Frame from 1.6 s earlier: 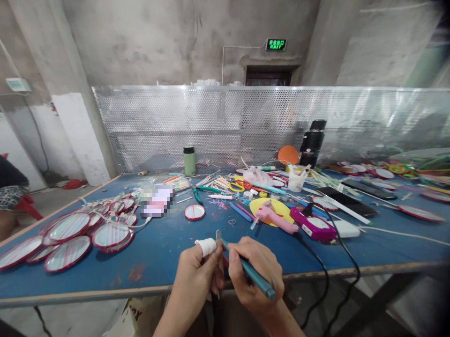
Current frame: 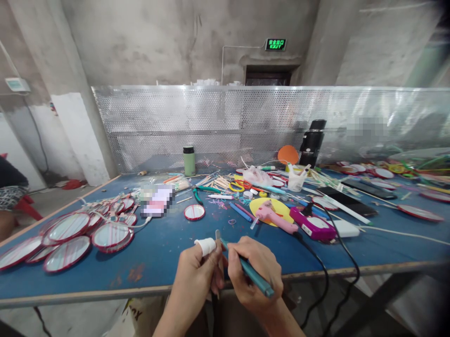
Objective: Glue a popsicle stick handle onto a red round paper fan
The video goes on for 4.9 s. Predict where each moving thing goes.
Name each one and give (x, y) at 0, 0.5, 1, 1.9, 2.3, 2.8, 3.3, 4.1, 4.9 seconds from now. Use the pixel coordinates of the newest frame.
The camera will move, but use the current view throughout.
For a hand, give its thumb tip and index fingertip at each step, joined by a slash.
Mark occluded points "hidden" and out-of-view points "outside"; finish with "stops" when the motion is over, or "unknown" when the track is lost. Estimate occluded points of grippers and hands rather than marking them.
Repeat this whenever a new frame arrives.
wooden popsicle stick: (218, 242) (218, 242) (217, 242) (217, 244) (217, 245) (216, 246) (219, 244) (220, 241) (221, 205)
teal marker pen: (248, 270) (248, 270) (250, 270) (249, 268) (253, 260) (256, 246) (253, 248) hidden (226, 209)
left hand: (227, 242)/(223, 270) (226, 242)/(221, 269) (227, 243)/(222, 273) (226, 242)/(222, 272) (226, 243)/(227, 253) (226, 244)/(226, 250) (230, 244)/(227, 252) (228, 244)/(227, 253) (228, 203)/(227, 208)
right hand: (236, 251)/(230, 254) (236, 251)/(229, 256) (238, 251)/(231, 253) (237, 249)/(230, 251) (241, 242)/(234, 243) (243, 232)/(236, 236) (239, 236)/(231, 236) (232, 200)/(227, 201) (237, 203)/(232, 193)

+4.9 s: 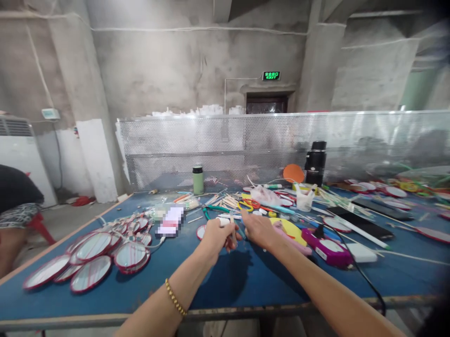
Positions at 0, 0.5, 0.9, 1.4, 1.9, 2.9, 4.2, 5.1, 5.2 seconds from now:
wooden popsicle stick: (232, 226) (225, 251) (224, 250) (225, 251) stops
blue marker pen: hidden (251, 220) (268, 238) (259, 262) (259, 273) (255, 274) stops
left hand: (239, 224)/(239, 229) (232, 250)/(233, 259) (229, 250)/(231, 258) (235, 254)/(235, 274) (232, 260)/(235, 277) stops
right hand: (246, 223)/(241, 214) (249, 224)/(248, 208) (251, 227)/(247, 228) (240, 249)/(237, 249) (240, 254)/(236, 258) (236, 260)/(232, 262) stops

